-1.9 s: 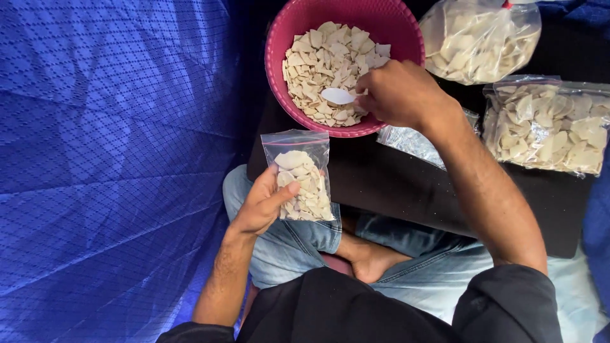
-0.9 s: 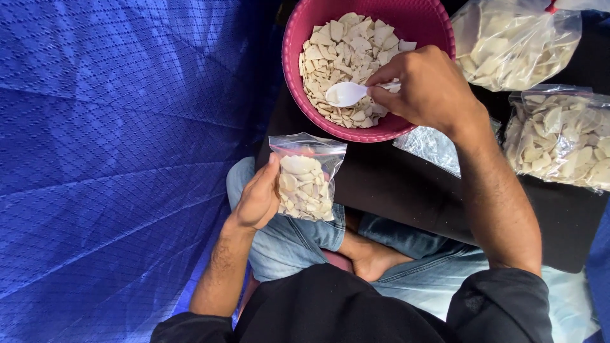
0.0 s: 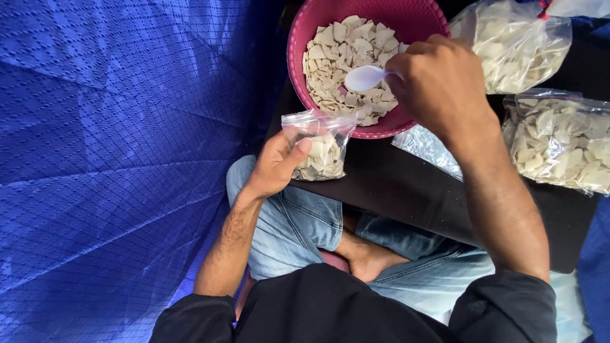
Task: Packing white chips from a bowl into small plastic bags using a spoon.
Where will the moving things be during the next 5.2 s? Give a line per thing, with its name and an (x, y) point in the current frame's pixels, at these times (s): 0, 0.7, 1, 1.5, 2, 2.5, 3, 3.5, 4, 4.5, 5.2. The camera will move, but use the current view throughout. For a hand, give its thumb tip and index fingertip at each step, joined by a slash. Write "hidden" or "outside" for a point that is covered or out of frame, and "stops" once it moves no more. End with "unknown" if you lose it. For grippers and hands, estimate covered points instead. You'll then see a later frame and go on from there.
white plastic spoon: (374, 76) (351, 91) (357, 85) (339, 70) (350, 90) (358, 97) (353, 80) (365, 80) (362, 80) (359, 71) (370, 81)
small zip bag of chips: (319, 148) (311, 143) (310, 144) (295, 147) (286, 150) (287, 150) (291, 146) (297, 145) stops
left hand: (308, 146)/(319, 130) (289, 138)/(287, 128) (287, 141)/(280, 133) (282, 143)/(277, 137) (271, 139)/(271, 133) (270, 139)/(270, 135) (281, 142)/(280, 137) stops
right hand: (398, 76)/(401, 70) (373, 90)/(372, 84) (383, 85)/(378, 77) (366, 76)/(360, 61) (371, 89)/(369, 88) (376, 95)/(376, 89) (377, 84)/(373, 65) (389, 77)/(385, 69) (386, 81)/(382, 66) (383, 73)/(381, 60) (393, 82)/(392, 68)

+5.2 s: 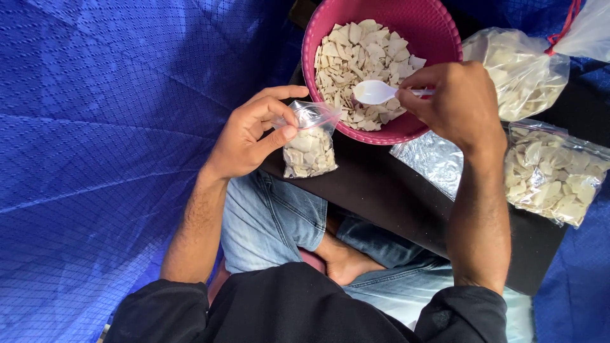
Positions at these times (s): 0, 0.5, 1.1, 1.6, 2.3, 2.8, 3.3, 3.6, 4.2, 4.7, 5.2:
white plastic spoon: (386, 92) (379, 84) (363, 102) (372, 86) (377, 102) (382, 101) (364, 89) (386, 92) (375, 99) (385, 95) (369, 105)
left hand: (294, 133)/(292, 128) (294, 135)/(293, 127) (294, 134)/(292, 129) (300, 136)/(297, 128) (298, 137)/(295, 130) (298, 138)/(296, 131) (305, 139)/(304, 132) (301, 140)/(300, 129) (299, 143)/(299, 135) stops
right hand: (409, 97)/(409, 83) (400, 89)/(401, 76) (385, 108)/(384, 96) (393, 95)/(393, 82) (400, 105)/(401, 96) (406, 108)/(406, 95) (382, 96)/(386, 84) (411, 92)/(407, 87) (396, 106)/(398, 94) (409, 97)/(409, 87) (391, 106)/(391, 99)

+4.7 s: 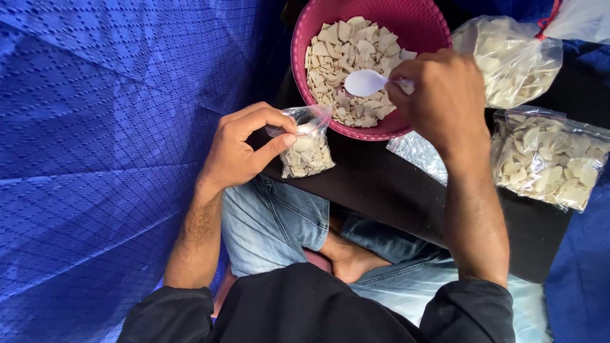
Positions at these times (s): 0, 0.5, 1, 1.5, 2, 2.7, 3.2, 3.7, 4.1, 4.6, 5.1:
white plastic spoon: (375, 83) (360, 95) (369, 97) (360, 106) (369, 94) (360, 90) (369, 93) (375, 89) (365, 95) (373, 77) (365, 99)
left hand: (290, 141)/(290, 132) (289, 140)/(290, 130) (288, 140)/(289, 131) (291, 141)/(292, 132) (297, 142)/(296, 134) (283, 138)/(285, 131) (289, 140)/(291, 133) (288, 136)/(288, 127) (289, 138)/(289, 130) (291, 134)/(294, 125) (305, 134)/(306, 125)
right hand: (399, 84)/(398, 73) (382, 95)/(382, 88) (392, 98)/(391, 90) (380, 112)/(378, 100) (390, 101)/(393, 84) (379, 89)/(382, 85) (391, 98)/(390, 84) (397, 91)/(399, 82) (386, 96)/(388, 89) (391, 85)/(397, 77) (383, 96)/(388, 96)

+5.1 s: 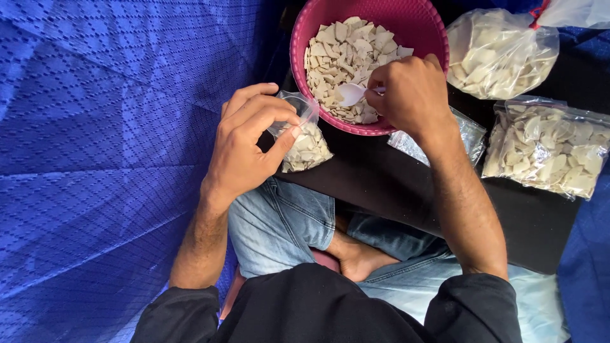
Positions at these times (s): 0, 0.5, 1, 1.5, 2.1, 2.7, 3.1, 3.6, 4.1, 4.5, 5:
white plastic spoon: (357, 93) (362, 86) (373, 89) (362, 98) (369, 90) (360, 96) (363, 91) (367, 98) (379, 93) stops
small zip bag of chips: (305, 137) (303, 138) (305, 139) (306, 139) (308, 139) (307, 138) (307, 138) (310, 140) (316, 143) (349, 150) (416, 199)
left hand: (296, 133)/(296, 124) (295, 136)/(293, 130) (294, 135)/(294, 125) (297, 137)/(299, 128) (298, 141)/(299, 131) (297, 141)/(298, 132) (298, 141)/(300, 131) (305, 144)/(307, 136) (305, 139)/(305, 131) (343, 158)/(349, 148) (419, 189)/(420, 143)
right hand: (376, 90)/(381, 89) (383, 93)/(384, 75) (395, 88)/(398, 85) (383, 98)/(385, 89) (392, 91)/(390, 86) (382, 97)/(385, 94) (383, 93)/(384, 87) (393, 105)/(393, 90) (401, 99)/(405, 88) (406, 159)/(423, 123) (405, 231)/(419, 188)

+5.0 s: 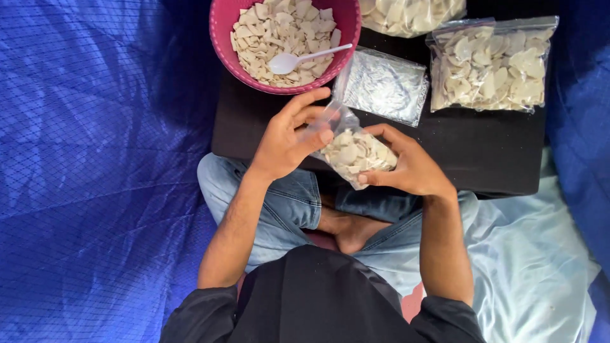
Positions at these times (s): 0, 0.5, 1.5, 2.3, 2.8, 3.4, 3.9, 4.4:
small zip bag of chips: (351, 150) (374, 111) (386, 119) (378, 122) (389, 105) (368, 110) (357, 125) (337, 105)
left hand: (337, 137)/(328, 93) (349, 99)/(349, 99) (381, 131)/(375, 101) (358, 122)/(382, 83) (384, 136)/(385, 108) (358, 139)/(358, 106) (351, 148)/(351, 104) (342, 144)/(333, 104)
right hand: (359, 185)/(359, 138) (388, 120)/(397, 91) (395, 132)/(400, 112) (368, 147)/(380, 114) (369, 142)/(383, 111) (375, 124)/(380, 113) (357, 143)/(365, 117) (342, 139)/(356, 96)

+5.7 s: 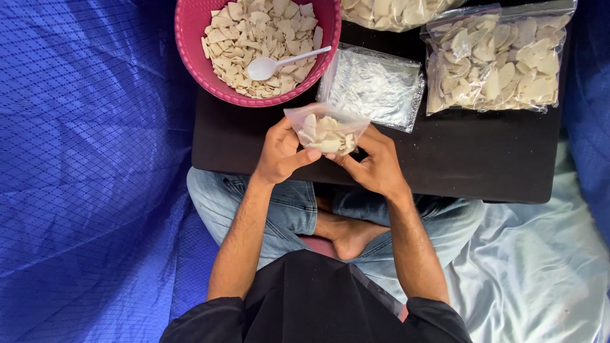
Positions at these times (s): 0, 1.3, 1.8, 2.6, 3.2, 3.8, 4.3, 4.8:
small zip bag of chips: (327, 131) (319, 105) (328, 116) (333, 119) (329, 132) (326, 126) (318, 127) (315, 124)
left hand: (328, 155)/(322, 121) (337, 150)/(315, 95) (335, 153)/(316, 98) (334, 149)/(329, 123) (333, 150)/(327, 115) (332, 150)/(329, 127) (314, 128)/(321, 111) (315, 132)/(321, 116)
right hand: (328, 152)/(335, 144) (333, 144)/(352, 114) (333, 148)/(348, 116) (331, 149)/(346, 128) (326, 156)/(337, 127) (332, 156)/(342, 127) (334, 150)/(347, 116) (342, 147)/(348, 123)

